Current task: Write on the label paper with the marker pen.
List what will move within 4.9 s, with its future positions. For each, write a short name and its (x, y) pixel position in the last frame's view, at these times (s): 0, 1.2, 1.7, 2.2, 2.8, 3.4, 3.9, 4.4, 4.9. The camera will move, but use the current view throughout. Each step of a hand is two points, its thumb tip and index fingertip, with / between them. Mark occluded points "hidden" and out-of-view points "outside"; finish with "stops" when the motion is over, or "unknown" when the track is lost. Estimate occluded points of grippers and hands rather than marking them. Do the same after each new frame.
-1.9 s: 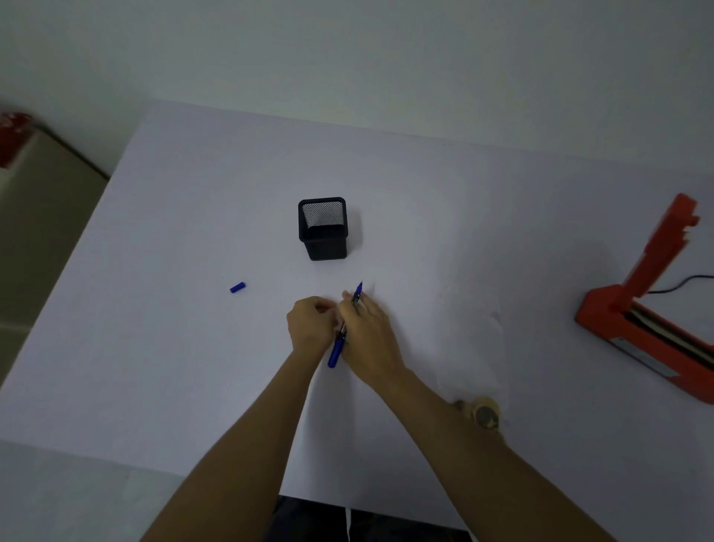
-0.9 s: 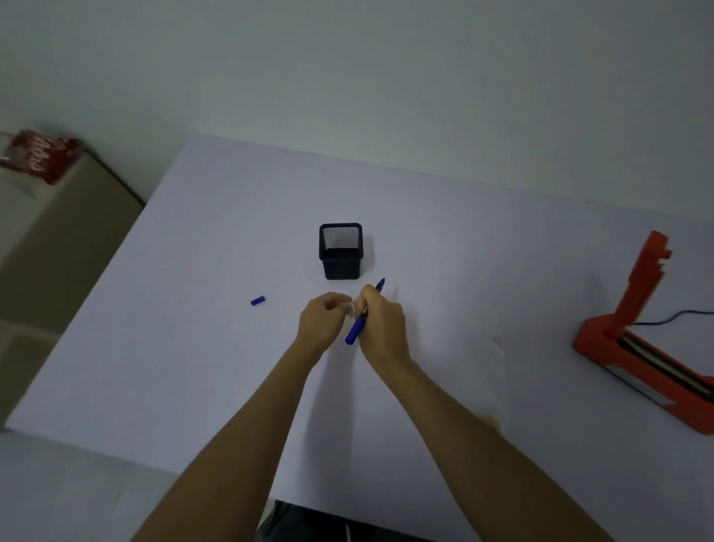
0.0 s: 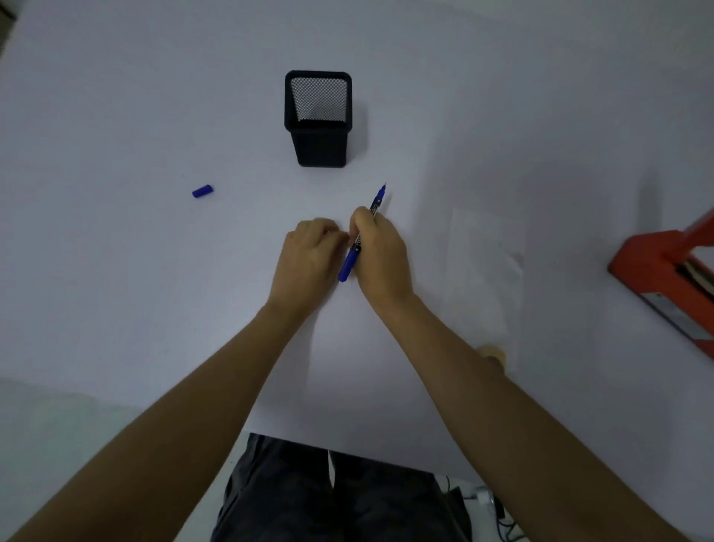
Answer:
blue marker pen: (361, 235) (385, 221) (380, 221) (380, 222) (385, 220) (386, 226) (392, 218) stops
left hand: (341, 248)/(339, 241) (336, 264)/(341, 246) (333, 266)/(337, 248) stops
right hand: (360, 234)/(358, 243) (350, 202)/(354, 224) (346, 207)/(350, 226) (351, 207)/(354, 227) (355, 208)/(359, 226) (359, 206)/(360, 225) stops

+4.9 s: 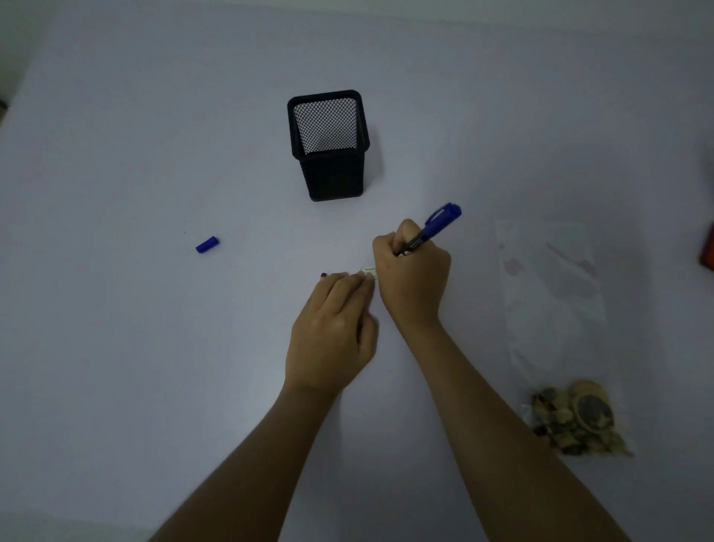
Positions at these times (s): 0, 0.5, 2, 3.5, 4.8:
blue marker pen: (423, 236) (431, 236) (456, 234) (451, 227) outside
small blue pen cap: (207, 245) (207, 245) (207, 245) (203, 225) outside
left hand: (367, 311)/(367, 281) (368, 311)/(368, 280) (365, 312)/(366, 281) (195, 225)/(201, 228) outside
right hand: (387, 235)/(392, 255) (395, 234)/(396, 255) (414, 229)/(415, 249) (378, 200)/(366, 203) unknown

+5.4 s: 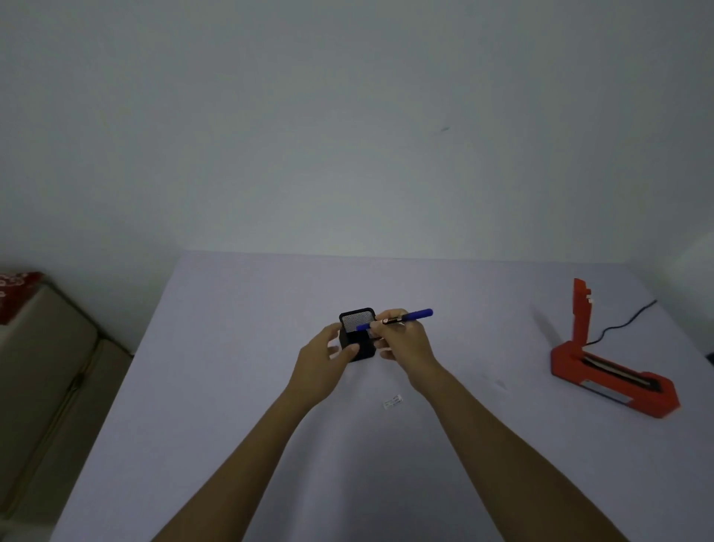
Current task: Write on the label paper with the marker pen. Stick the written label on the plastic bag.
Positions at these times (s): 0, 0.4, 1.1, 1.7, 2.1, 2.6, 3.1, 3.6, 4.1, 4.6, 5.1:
blue marker pen: (396, 320) (380, 328) (369, 334) stops
small white label: (393, 402) (393, 402) (393, 402) (394, 401) (397, 404) (396, 403) (397, 402) (410, 402) (452, 355) (465, 348) (471, 336)
left hand: (356, 343)/(344, 320) (318, 381)/(312, 368) (360, 392)/(355, 385) (387, 413)/(381, 400) (387, 406)/(385, 403) (391, 403)/(387, 406) (390, 404)/(388, 405) (398, 404)/(404, 408) (449, 359)/(450, 363) (458, 350)/(462, 352) (472, 344)/(473, 342)
right hand: (376, 324)/(375, 321) (376, 324)/(371, 325) (423, 375)/(421, 379) (439, 415)/(438, 417) (442, 413)/(441, 415) (447, 413)/(444, 415) (451, 415)/(448, 417) (452, 399)/(445, 398) (458, 353)/(454, 356) (472, 337)/(462, 344) (473, 329)/(463, 331)

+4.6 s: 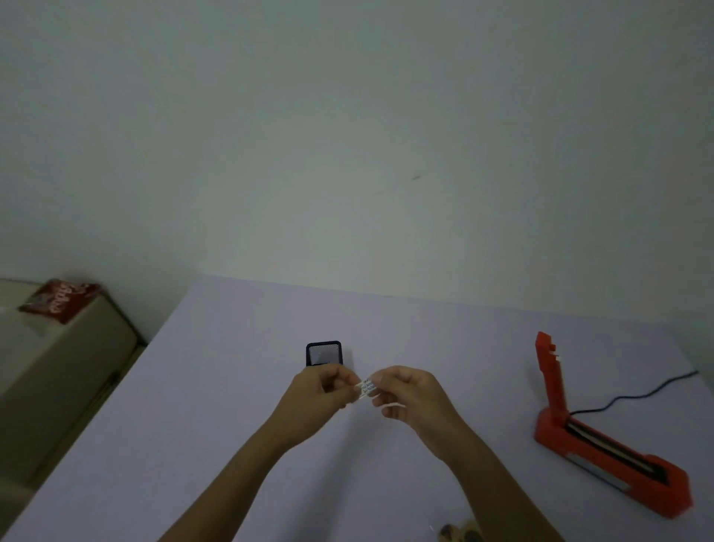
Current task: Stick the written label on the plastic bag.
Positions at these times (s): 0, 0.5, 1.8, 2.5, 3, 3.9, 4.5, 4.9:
small white label: (366, 387) (367, 375) (363, 355) (364, 362) (356, 371) (304, 371) (340, 384) (372, 412)
white label backing strip: hidden hidden hidden hidden (362, 373) (351, 475) stops
left hand: (357, 387)/(361, 390) (363, 382)/(363, 380) (366, 370)/(363, 367) (365, 369)/(366, 371) (354, 366)/(356, 374) (295, 362)/(300, 366) (336, 382)/(346, 373) (369, 405)/(372, 409)
right hand: (376, 376)/(367, 382) (372, 368)/(367, 370) (371, 360)/(364, 361) (371, 365)/(362, 363) (367, 375)/(360, 373) (346, 438)/(342, 451) (349, 386)/(343, 393) (383, 404)/(375, 411)

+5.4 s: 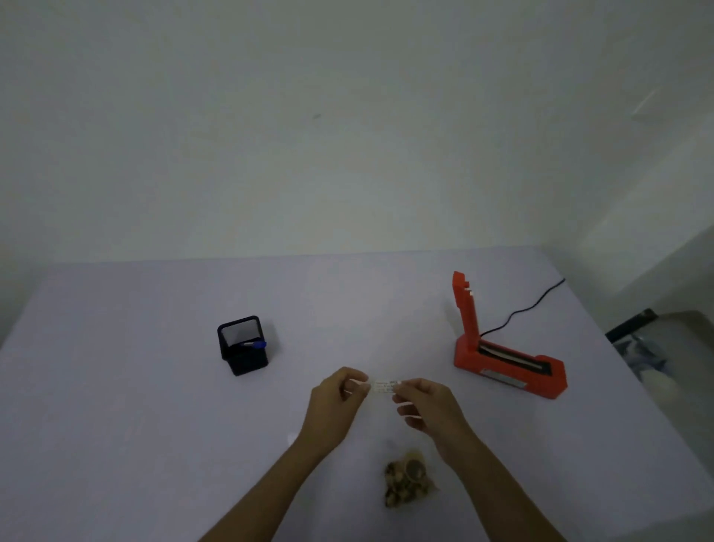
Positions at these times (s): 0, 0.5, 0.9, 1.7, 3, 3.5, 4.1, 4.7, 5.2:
small white label: (383, 387) (384, 414) (383, 414) (385, 416) (387, 415) (384, 416) (384, 416) (392, 404) (356, 355)
clear plastic bag of dried slices: (404, 453) (404, 453) (404, 453) (404, 453) (404, 453) (404, 453) (404, 453) (397, 438) (363, 382)
left hand: (363, 384)/(367, 384) (361, 410)/(363, 412) (376, 402)/(366, 413) (381, 410)/(365, 413) (389, 407)/(362, 412) (374, 410)/(362, 413) (377, 417)/(363, 413) (389, 472)/(380, 440) (363, 413)/(347, 392)
right hand: (396, 389)/(392, 392) (394, 409)/(395, 415) (393, 409)/(392, 414) (397, 405)/(402, 408) (395, 409)/(409, 407) (396, 406)/(410, 406) (397, 414)/(410, 407) (422, 446)/(422, 415) (384, 396)/(388, 373)

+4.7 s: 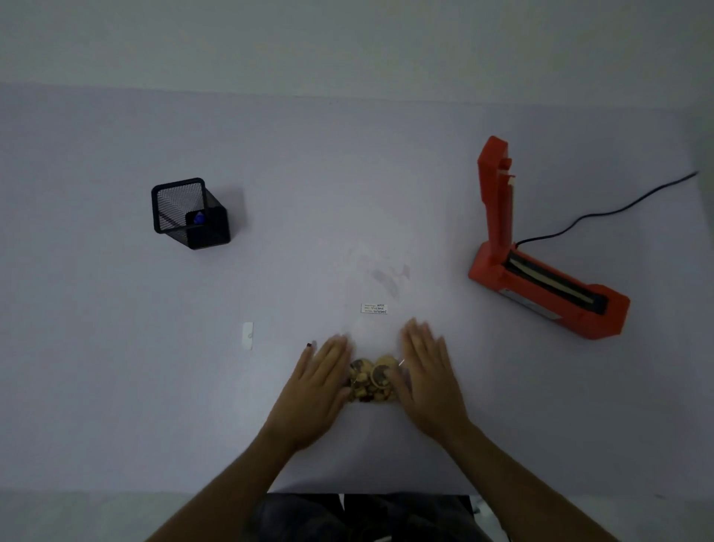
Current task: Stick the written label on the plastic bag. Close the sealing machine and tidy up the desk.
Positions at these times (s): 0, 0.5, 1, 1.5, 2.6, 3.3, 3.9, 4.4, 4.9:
small white label: (374, 308) (343, 243) (332, 178) stops
clear plastic bag of dried slices: (374, 344) (346, 276) (335, 206) (334, 215) stops
red heat sealing machine: (549, 291) (549, 291) (549, 291) (549, 291) (544, 287) (550, 281) (547, 274) (518, 220) (509, 179)
left hand: (346, 384)/(346, 347) (330, 315)/(321, 287) (317, 238)/(306, 211) (320, 315)/(311, 275) (490, 244)/(474, 193) (530, 286)/(543, 229) (518, 285)/(547, 228) (485, 243)/(505, 180) (480, 202)/(493, 136)
right hand: (392, 364)/(405, 329) (361, 301)/(378, 271) (348, 229)/(367, 198) (355, 333)/(380, 299) (627, 324)/(609, 330) (610, 327)/(641, 287) (600, 320)/(641, 275) (572, 256)/(600, 205) (558, 210)/(583, 158)

